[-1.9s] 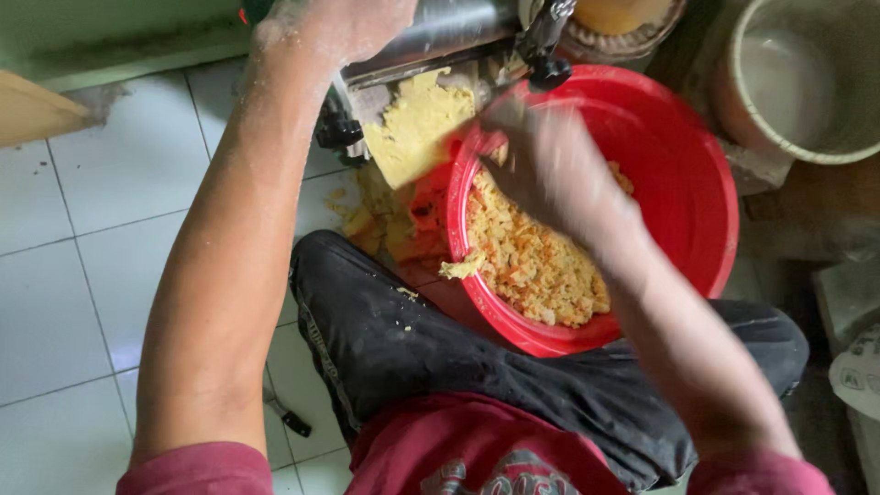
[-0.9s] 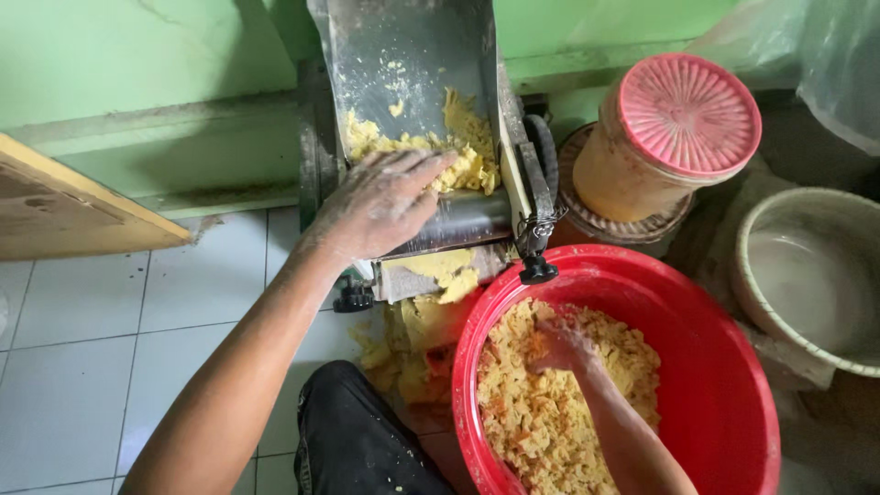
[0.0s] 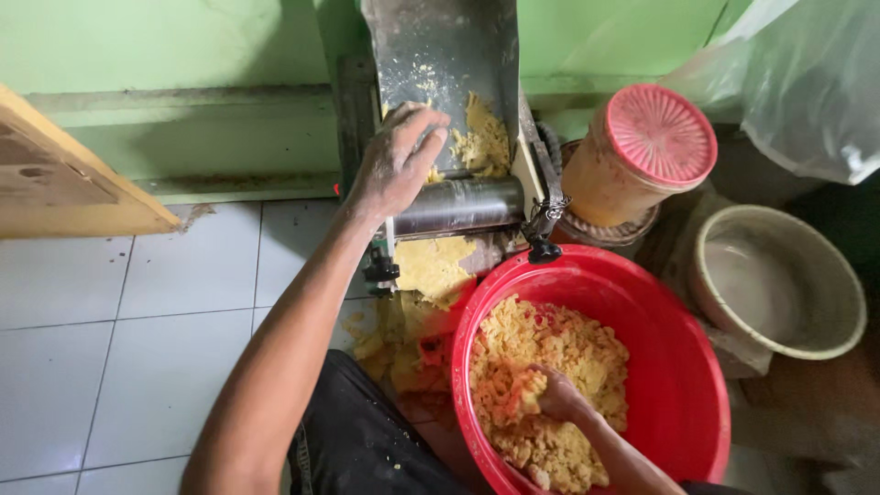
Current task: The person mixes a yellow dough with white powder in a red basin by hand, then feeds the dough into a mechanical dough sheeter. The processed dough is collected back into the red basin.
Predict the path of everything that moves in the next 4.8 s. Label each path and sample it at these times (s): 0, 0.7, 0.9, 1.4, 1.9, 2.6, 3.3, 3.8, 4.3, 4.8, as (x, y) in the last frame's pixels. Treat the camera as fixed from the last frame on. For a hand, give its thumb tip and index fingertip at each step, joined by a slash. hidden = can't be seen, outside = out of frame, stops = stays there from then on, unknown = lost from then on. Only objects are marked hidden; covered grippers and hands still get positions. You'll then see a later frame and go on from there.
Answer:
red plastic basin: (588, 385) (588, 385) (588, 385) (588, 385) (588, 385) (588, 385) (588, 385) (594, 381) (628, 396) (607, 398)
handful of crumbly yellow dough: (520, 393) (516, 172) (440, 115) (441, 136) (454, 145) (452, 131) (469, 149) (471, 142) (469, 146) (465, 148)
flattened yellow dough sheet: (432, 271) (432, 271) (432, 271) (432, 271) (432, 271) (432, 271) (440, 306) (426, 313) stops
left hand: (437, 132)/(441, 124) (415, 104)/(410, 69) (420, 114)/(415, 75) (435, 172)/(426, 156) (430, 165)/(437, 129) (448, 168)/(452, 156) (454, 167)/(468, 132) (440, 174)/(447, 155) (455, 179)/(457, 155) (454, 189)/(460, 157)
right hand: (528, 404)/(519, 370) (518, 176)/(505, 143) (432, 125)/(438, 73) (459, 157)/(446, 134) (461, 158)/(446, 146) (462, 143)/(458, 121) (437, 344)/(452, 299) (455, 394)/(442, 358) (477, 367)/(484, 333) (565, 393)/(602, 364)

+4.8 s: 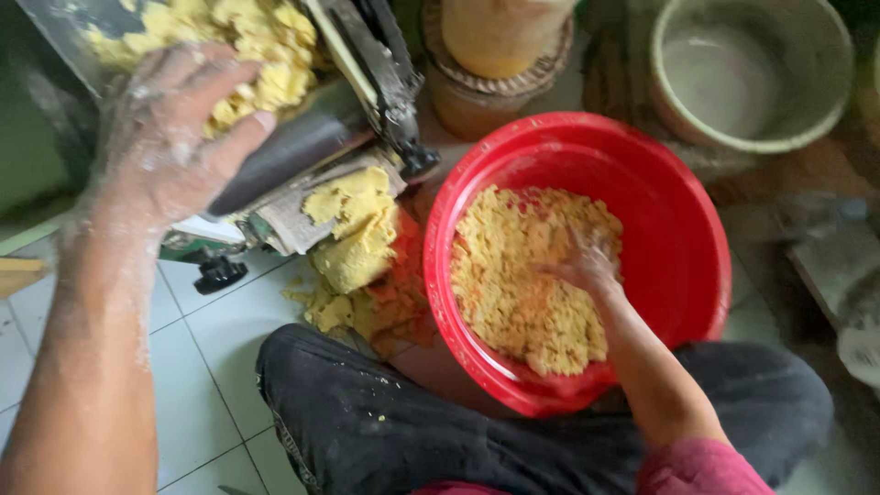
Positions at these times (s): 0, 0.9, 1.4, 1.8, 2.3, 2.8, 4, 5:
handful of crumbly yellow dough: (234, 58) (226, 58) (242, 67) (214, 51) (158, 91) hidden hidden hidden
handful of crumbly yellow dough: hidden (522, 293) (552, 306) (541, 313) (274, 34) (194, 38) (208, 52) (234, 55)
left hand: (261, 126)/(248, 71) (215, 109)/(215, 84) (276, 84)/(279, 40) (274, 102)/(284, 77) (67, 74)/(80, 46) (200, 118)/(177, 76) (211, 117)/(178, 71) (218, 92)/(195, 57)
right hand: (534, 272)/(565, 226) (524, 303)/(511, 264) (542, 299)/(541, 283) (550, 306)/(513, 286) (253, 4)/outside (230, 93)/outside (261, 59)/(213, 41) (238, 49)/(226, 29)

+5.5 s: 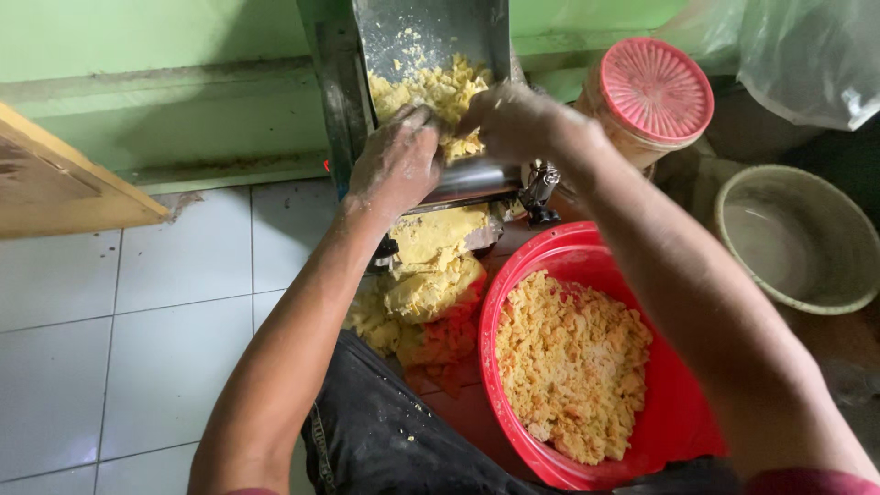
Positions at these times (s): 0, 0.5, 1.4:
left hand: (430, 146)/(431, 135) (424, 144)/(428, 144) (420, 128)/(428, 93)
right hand: (474, 127)/(452, 125) (471, 121)/(448, 125) (449, 107)/(450, 112)

